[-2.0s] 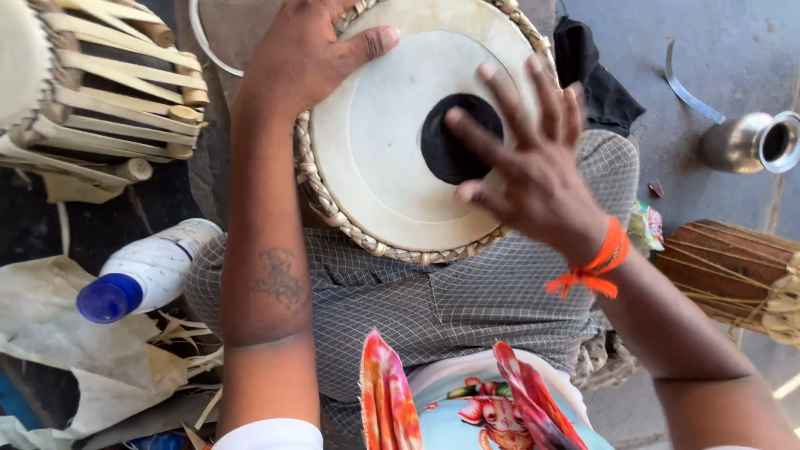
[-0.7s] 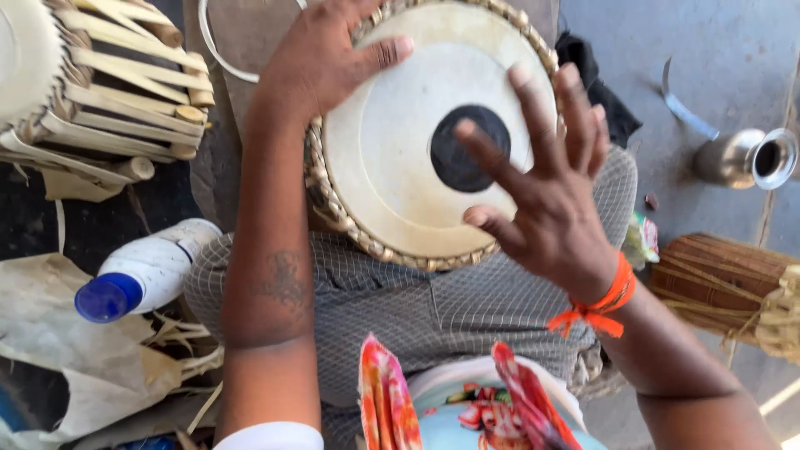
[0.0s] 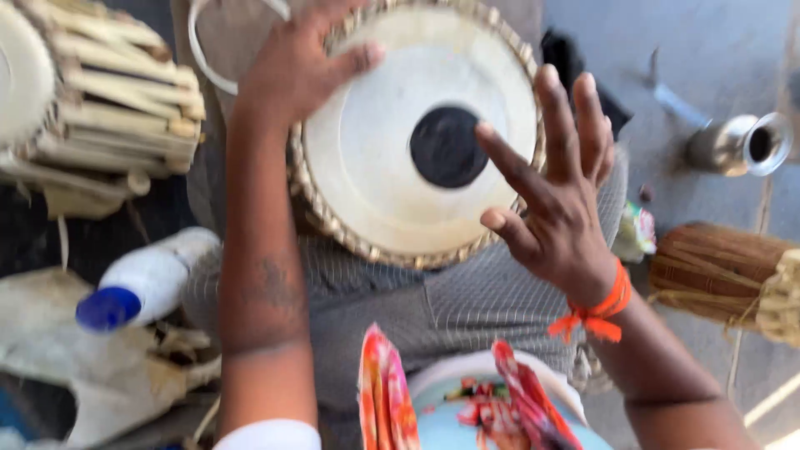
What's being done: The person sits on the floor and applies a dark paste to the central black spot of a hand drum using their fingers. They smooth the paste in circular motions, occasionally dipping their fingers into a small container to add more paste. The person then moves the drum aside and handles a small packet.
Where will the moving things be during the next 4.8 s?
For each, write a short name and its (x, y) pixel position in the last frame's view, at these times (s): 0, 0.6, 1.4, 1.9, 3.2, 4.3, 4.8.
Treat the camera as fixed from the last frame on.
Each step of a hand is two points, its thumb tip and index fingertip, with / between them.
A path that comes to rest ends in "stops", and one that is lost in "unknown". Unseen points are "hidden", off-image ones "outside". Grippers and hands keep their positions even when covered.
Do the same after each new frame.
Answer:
left hand: (382, 64)/(364, 5) (388, 61)/outside (386, 40)/outside (388, 39)/outside (366, 38)/outside (363, 36)/outside (373, 41)/outside
right hand: (464, 226)/(462, 156) (465, 205)/(462, 131) (449, 202)/(444, 127) (441, 180)/(442, 107) (428, 163)/(423, 97) (454, 170)/(458, 100) (783, 2)/outside

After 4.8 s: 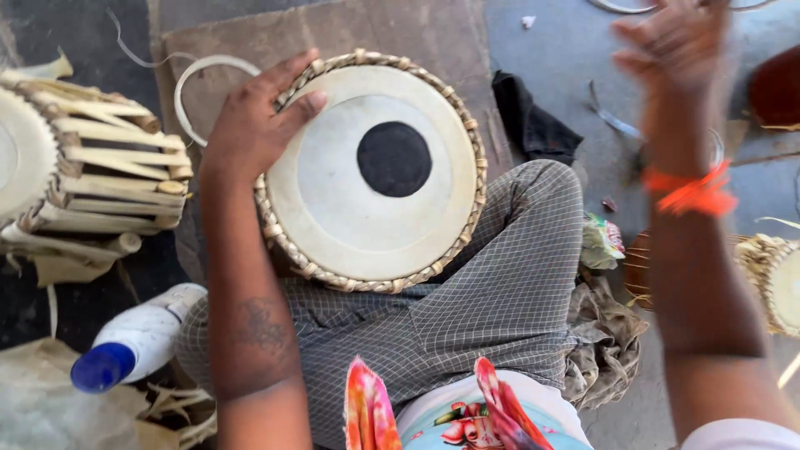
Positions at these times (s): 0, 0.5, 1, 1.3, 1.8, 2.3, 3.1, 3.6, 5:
hand drum with black central spot: (371, 172) (366, 179) (294, 183) (294, 183) (294, 183) (294, 183) (294, 183) (324, 178) (341, 180)
flat dark phone-like case: hidden hidden hidden (381, 294) outside outside outside hidden hidden
left hand: (328, 100)/(310, 52) (324, 103)/(305, 57) (313, 81)/(259, 9) (386, 326)/(338, 270) outside outside (291, 99)/(266, 49) (291, 106)/(284, 70) (303, 100)/(286, 73)
right hand: (634, 36)/outside (792, 69)/outside (728, 110)/(780, 74) (478, 241)/(475, 186) (422, 132)/(415, 123) unknown

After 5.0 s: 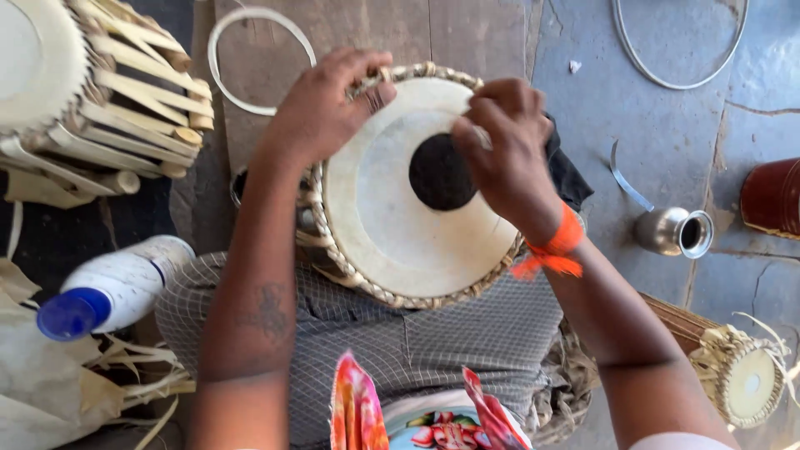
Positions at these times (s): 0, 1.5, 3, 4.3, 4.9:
hand drum with black central spot: (415, 188) (422, 180) (426, 175) (435, 178) (437, 175)
left hand: (397, 91)/(383, 54) (391, 73)/(388, 56) (382, 73)/(373, 66) (400, 84)/(403, 53) (396, 89)/(402, 57)
right hand: (462, 127)/(466, 126) (454, 177)/(456, 125) (443, 222)/(437, 169) (482, 198)/(479, 147) (466, 183)/(455, 138)

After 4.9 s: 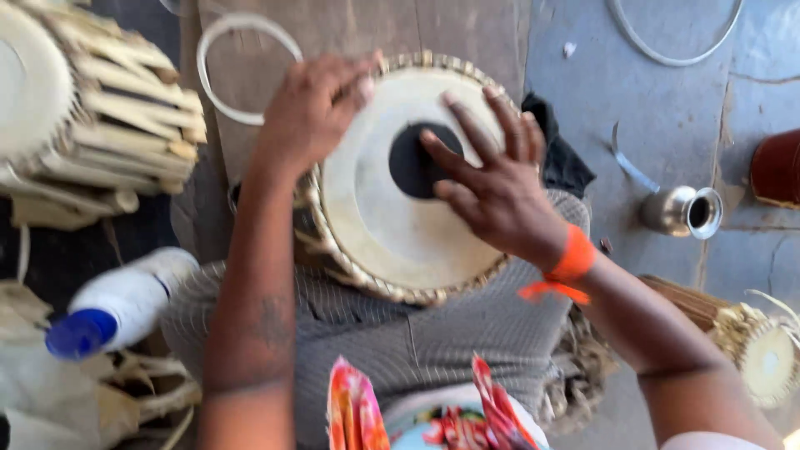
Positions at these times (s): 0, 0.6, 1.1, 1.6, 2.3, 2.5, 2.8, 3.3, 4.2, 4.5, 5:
left hand: (373, 93)/(377, 60) (374, 90)/(377, 54) (374, 77)/(358, 42) (382, 91)/(382, 52) (369, 81)/(375, 54) (370, 79)/(374, 54) (368, 79)/(372, 56) (367, 79)/(361, 57) (379, 86)/(380, 54) stops
right hand: (448, 185)/(435, 140) (459, 175)/(440, 138) (456, 196)/(436, 153) (449, 184)/(430, 141) (442, 185)/(429, 139) (436, 192)/(426, 143) (440, 193)/(421, 149) (440, 202)/(429, 149) (431, 208)/(423, 153) (434, 200)/(424, 151) (424, 198)/(418, 145)

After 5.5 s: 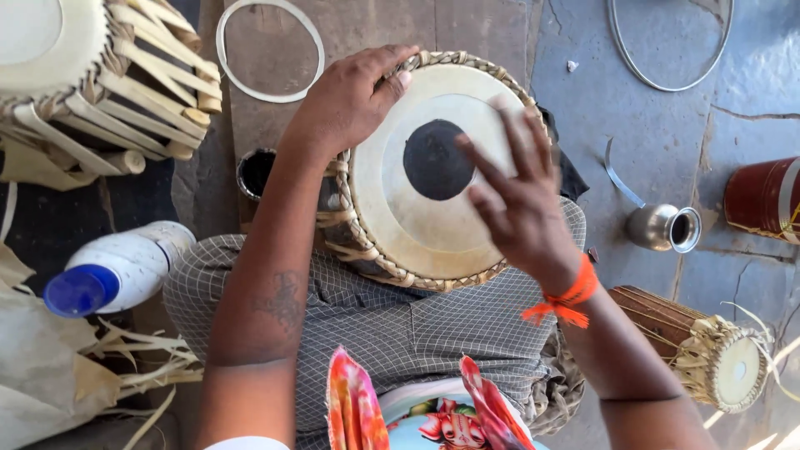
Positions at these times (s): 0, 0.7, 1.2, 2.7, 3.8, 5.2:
hand drum with black central spot: (440, 171) (439, 172) (438, 172) (440, 167) (410, 171) (456, 177)
left hand: (409, 75)/(412, 45) (406, 77)/(408, 46) (404, 77)/(407, 44) (405, 73)/(408, 42) (397, 76)/(408, 50) (425, 79)/(429, 50)
right hand: (457, 194)/(451, 144) (456, 197)/(443, 153) (456, 197)/(448, 150) (453, 205)/(450, 152) (418, 224)/(429, 155) (423, 221)/(426, 156)

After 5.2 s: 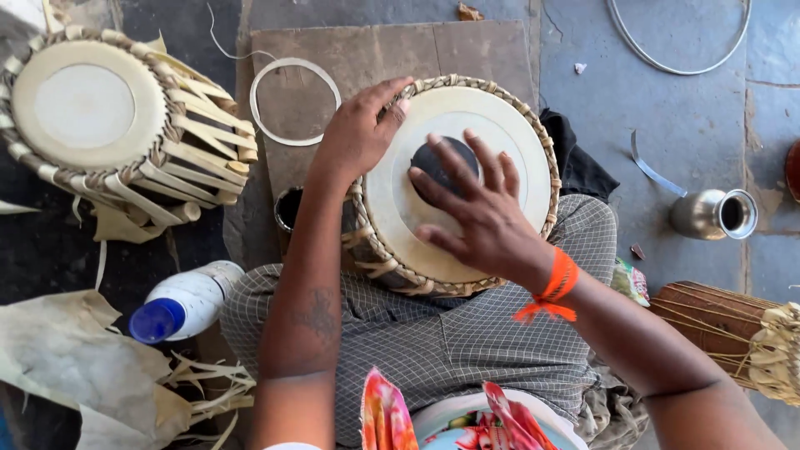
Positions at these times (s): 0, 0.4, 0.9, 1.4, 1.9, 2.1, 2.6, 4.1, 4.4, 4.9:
hand drum with black central spot: (452, 186) (454, 183) (458, 186) (451, 179) (449, 181) (446, 177) (446, 180) (445, 232) stops
small metal cup of black paste: (288, 209) (288, 209) (288, 209) (288, 209) (288, 209) (288, 209) (288, 209) (271, 186) (262, 164) (310, 166)
left hand: (406, 102)/(408, 75) (403, 103)/(402, 78) (404, 104)/(402, 79) (402, 106)/(400, 78) (400, 105)/(398, 78) (398, 106)/(397, 78) (396, 103)/(395, 77) (293, 205)/(257, 157) (287, 171)/(224, 122) (362, 148)/(261, 107)
right hand: (418, 232)/(413, 172) (449, 250)/(445, 190) (451, 225)/(451, 161) (444, 236)/(442, 171) (451, 232)/(446, 169) (449, 236)/(444, 174) (451, 239)/(447, 176) (601, 204)/(549, 191) (629, 208)/(593, 241) (516, 253)/(505, 211)

